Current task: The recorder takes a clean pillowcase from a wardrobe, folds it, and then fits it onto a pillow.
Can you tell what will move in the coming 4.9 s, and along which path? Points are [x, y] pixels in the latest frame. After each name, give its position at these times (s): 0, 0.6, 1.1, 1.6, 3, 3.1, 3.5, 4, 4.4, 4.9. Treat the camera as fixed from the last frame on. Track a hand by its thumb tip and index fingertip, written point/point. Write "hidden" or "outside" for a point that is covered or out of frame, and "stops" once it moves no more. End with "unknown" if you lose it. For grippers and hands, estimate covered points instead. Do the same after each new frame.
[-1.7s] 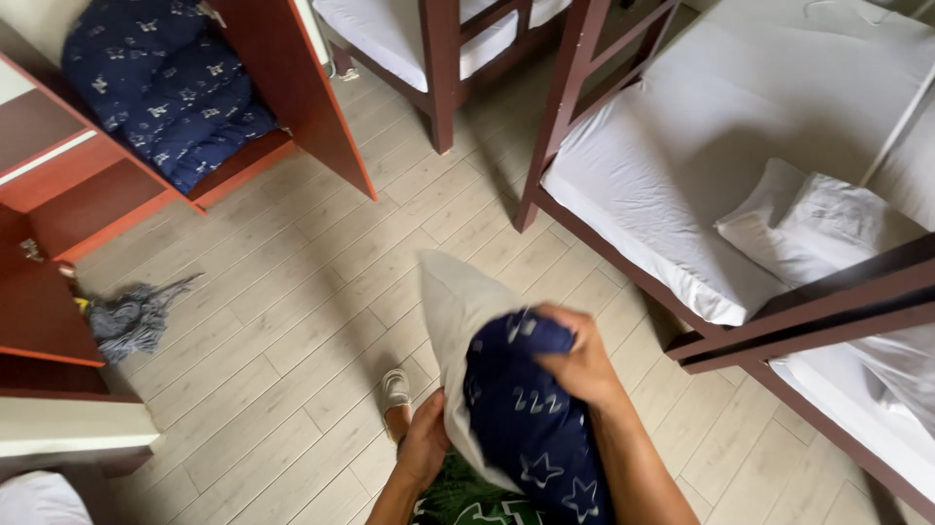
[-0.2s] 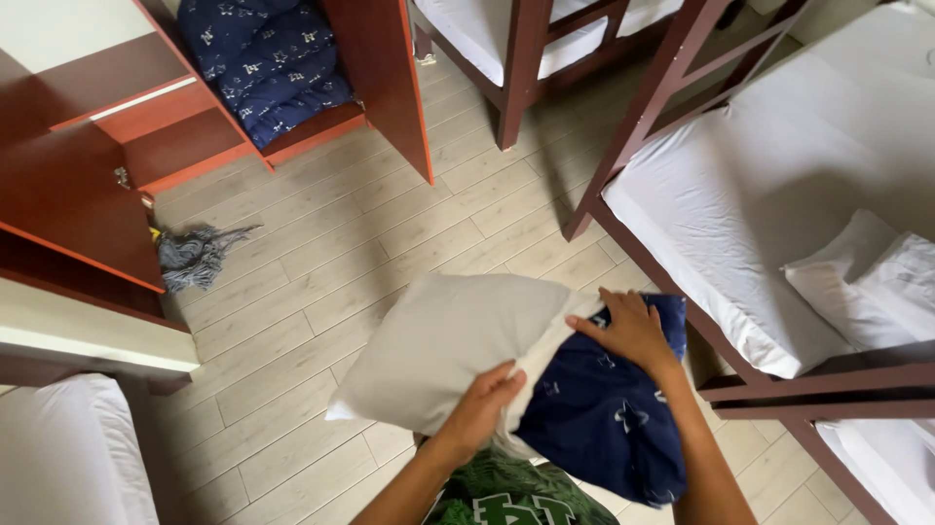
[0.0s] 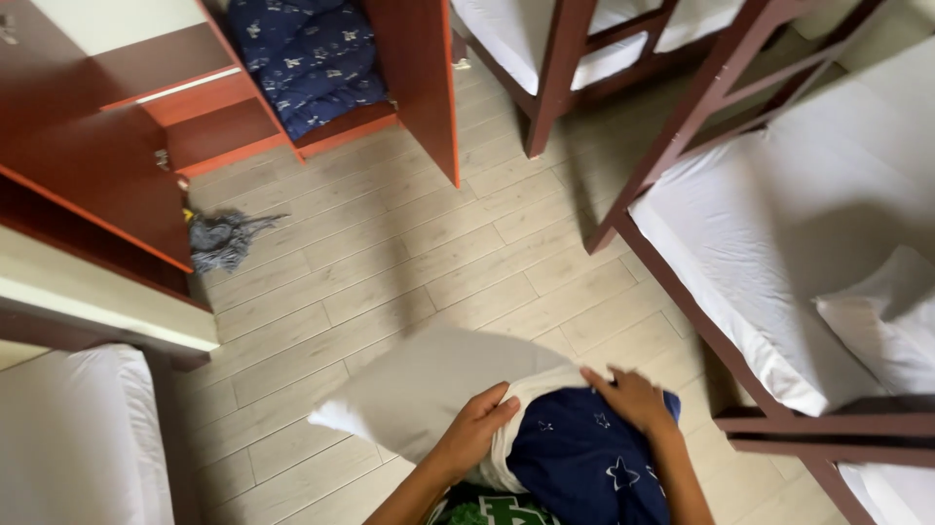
navy star-print pillow: [577, 445] [513, 431] [426, 384] [384, 363] [351, 382] [356, 380] [414, 389] [396, 406] [382, 372] [356, 312]
white pillowcase: [431, 391] [407, 392] [374, 304] [309, 307] [312, 371] [299, 370] [290, 350] [279, 343] [277, 310] [355, 207]
left hand: [517, 399]/[515, 418] [429, 401]/[441, 396] [343, 395]/[377, 384] [274, 333]/[311, 317] [371, 326]/[359, 333] [367, 347]/[364, 361] [347, 359]/[344, 377] [309, 322]/[318, 339] [281, 295]/[295, 307] [301, 300]/[313, 302]
right hand: [585, 374]/[611, 369] [545, 394]/[552, 391] [410, 308]/[410, 293] [373, 302]/[335, 289] [317, 373]/[299, 367] [320, 391]/[306, 387] [379, 287]/[414, 276] [438, 331]/[458, 373] [436, 319]/[443, 323] [357, 236]/[372, 225]

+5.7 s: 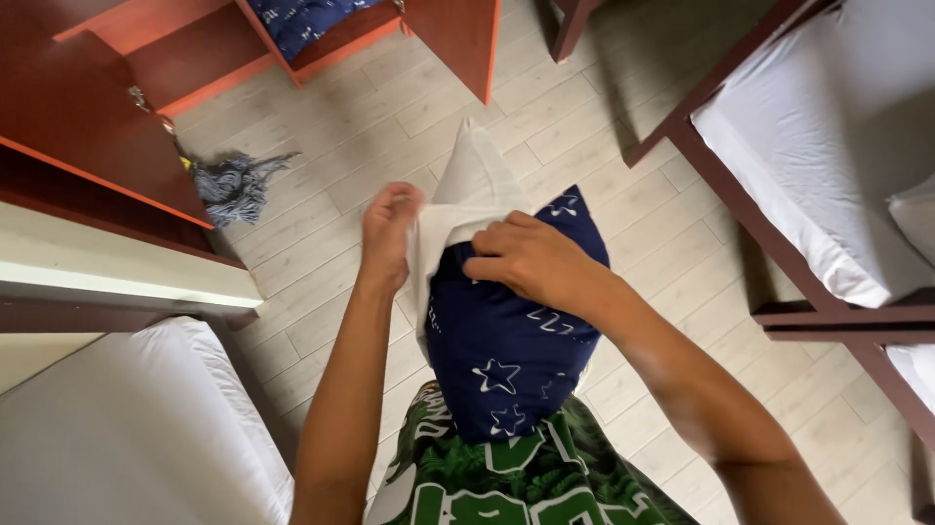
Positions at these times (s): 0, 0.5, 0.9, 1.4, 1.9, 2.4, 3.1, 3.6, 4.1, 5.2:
navy star-print pillow: [511, 335] [492, 341] [524, 324] [613, 340] [582, 375] [620, 333] [663, 287] [561, 317] [561, 335] [554, 348]
white pillowcase: [465, 204] [382, 234] [384, 295] [459, 277] [454, 321] [532, 214] [480, 293] [390, 276] [411, 337] [417, 320]
left hand: [426, 199]/[426, 197] [448, 218]/[432, 199] [429, 211]/[429, 232] [505, 300]/[507, 311] [438, 315]/[439, 306] [471, 293]/[481, 300] [495, 339]/[507, 328] [389, 221]/[370, 220] [467, 278]/[464, 294] [412, 319]/[419, 322]
right hand: [492, 275]/[474, 273] [456, 312]/[443, 315] [518, 280]/[499, 273] [573, 173]/[597, 198] [597, 294]/[598, 312] [544, 281]/[578, 263] [544, 270]/[565, 249] [516, 337]/[536, 324] [546, 366]/[554, 330] [561, 284]/[570, 303]

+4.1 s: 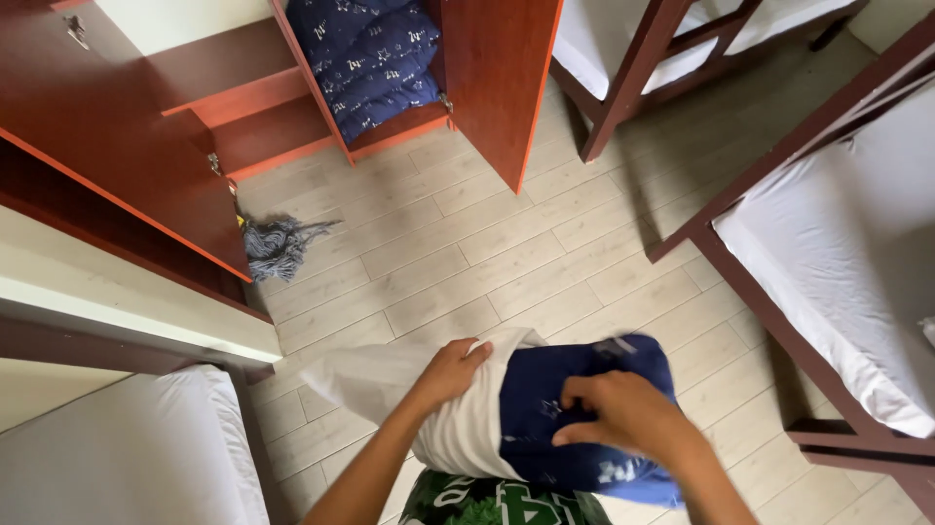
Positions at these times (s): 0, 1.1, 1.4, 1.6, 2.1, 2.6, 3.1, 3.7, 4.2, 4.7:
navy star-print pillow: [577, 413] [571, 428] [574, 442] [607, 420] [719, 508] outside outside outside outside outside
white pillowcase: [431, 397] [438, 381] [459, 387] [495, 336] [525, 422] [578, 517] outside outside [681, 465] outside
left hand: [491, 346]/[486, 361] [435, 379]/[441, 383] [434, 394]/[459, 398] [462, 406]/[470, 410] [533, 368]/[539, 368] [644, 476]/[605, 461] outside outside [643, 443]/[645, 446] [670, 518]/[631, 499]
right hand: [560, 442]/[570, 407] [583, 363]/[591, 383] [586, 353]/[586, 352] [596, 346]/[592, 330] [659, 489]/[666, 459] outside outside outside outside outside

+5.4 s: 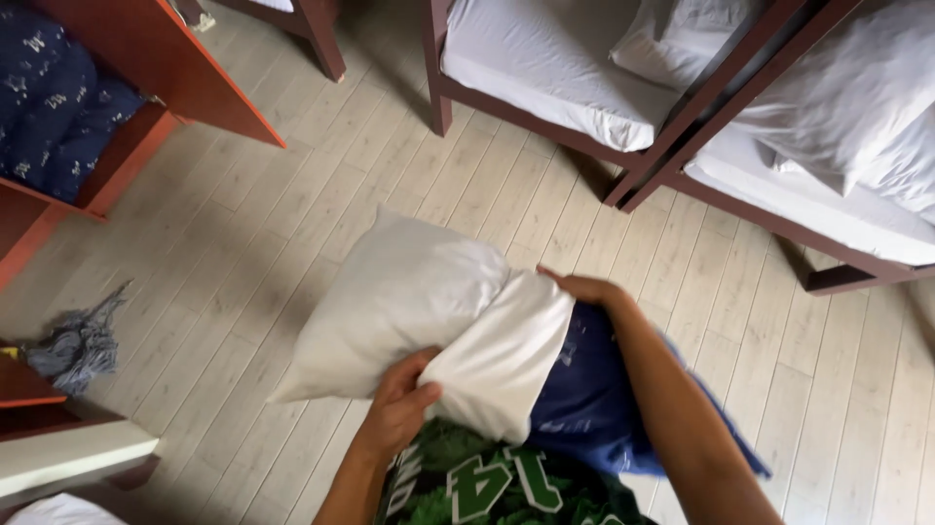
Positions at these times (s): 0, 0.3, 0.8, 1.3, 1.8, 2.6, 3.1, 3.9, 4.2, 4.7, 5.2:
navy star-print pillow: [599, 394] [581, 392] [585, 378] [576, 366] [550, 372] [568, 373] [566, 305] [554, 328] [583, 357] [577, 399] [591, 355]
white pillowcase: [431, 324] [418, 364] [416, 349] [407, 341] [392, 362] [396, 334] [397, 308] [390, 349] [417, 355] [436, 335] [437, 311]
left hand: [443, 389]/[452, 376] [438, 369]/[445, 335] [386, 349]/[395, 348] [374, 320]/[377, 319] [414, 321]/[394, 300] [407, 386]/[432, 348] [381, 340]/[387, 326] [433, 269]/[404, 273] [461, 313]/[441, 302] [455, 376]/[441, 358] [377, 342]/[382, 340]
right hand: [538, 269]/[540, 291] [501, 281]/[521, 294] [502, 342]/[503, 295] [525, 369]/[537, 305] [495, 410]/[484, 388] [510, 275]/[511, 279] [492, 292]/[504, 285] [476, 379]/[483, 360] [523, 384]/[518, 366] [525, 291]/[518, 296] [538, 280]/[551, 278]

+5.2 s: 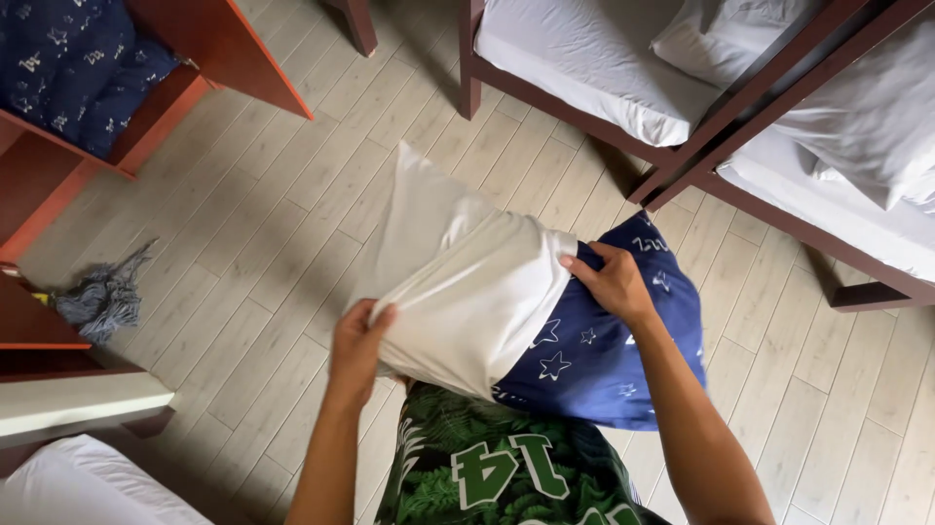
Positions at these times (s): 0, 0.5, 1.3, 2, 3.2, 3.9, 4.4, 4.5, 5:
navy star-print pillow: [614, 338] [586, 332] [612, 357] [607, 345] [565, 307] [643, 349] [630, 373] [637, 357] [602, 306]
white pillowcase: [460, 284] [425, 315] [458, 324] [457, 301] [395, 327] [523, 282] [482, 303] [484, 298] [445, 279]
left hand: [400, 312]/[403, 310] [385, 265]/[383, 272] [465, 271]/[449, 269] [383, 326]/[373, 298] [417, 249]/[389, 245] [521, 321]/[507, 319] [400, 333]/[387, 319] [423, 332]/[402, 315] [370, 273]/[365, 273]
right hand: [564, 260]/[577, 259] [526, 348]/[541, 312] [565, 340]/[563, 340] [544, 245]/[548, 259] [481, 366]/[489, 343] [592, 227]/[588, 236] [585, 269]/[587, 275] [576, 265]/[585, 270] [537, 319]/[557, 293]

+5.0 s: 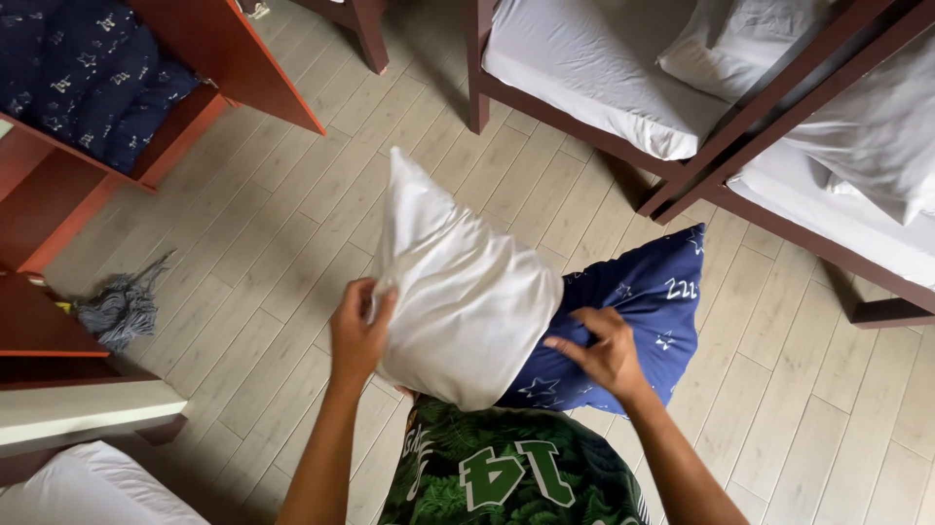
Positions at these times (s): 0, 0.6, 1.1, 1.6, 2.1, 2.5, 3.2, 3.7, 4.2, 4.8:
navy star-print pillow: [617, 332] [608, 318] [541, 319] [477, 294] [432, 181] [432, 212] [426, 235] [407, 271] [464, 233] [484, 293]
white pillowcase: [460, 299] [438, 333] [429, 297] [321, 321] [319, 274] [288, 269] [330, 257] [255, 240] [317, 262] [317, 225]
left hand: [387, 290]/[382, 289] [431, 243]/[398, 239] [447, 270]/[436, 261] [238, 387]/[243, 395] [287, 281]/[261, 285] [212, 244]/[227, 251] [294, 225]/[298, 233] [151, 229]/[160, 230] [284, 247]/[285, 231] [204, 218]/[220, 217]
right hand: [550, 343]/[571, 317] [521, 377]/[533, 346] [527, 207]/[524, 215] [407, 240]/[404, 247] [370, 221]/[383, 215] [404, 220]/[416, 219] [377, 272]/[378, 226] [367, 272]/[366, 215] [365, 308]/[338, 288] [444, 157]/[458, 179]

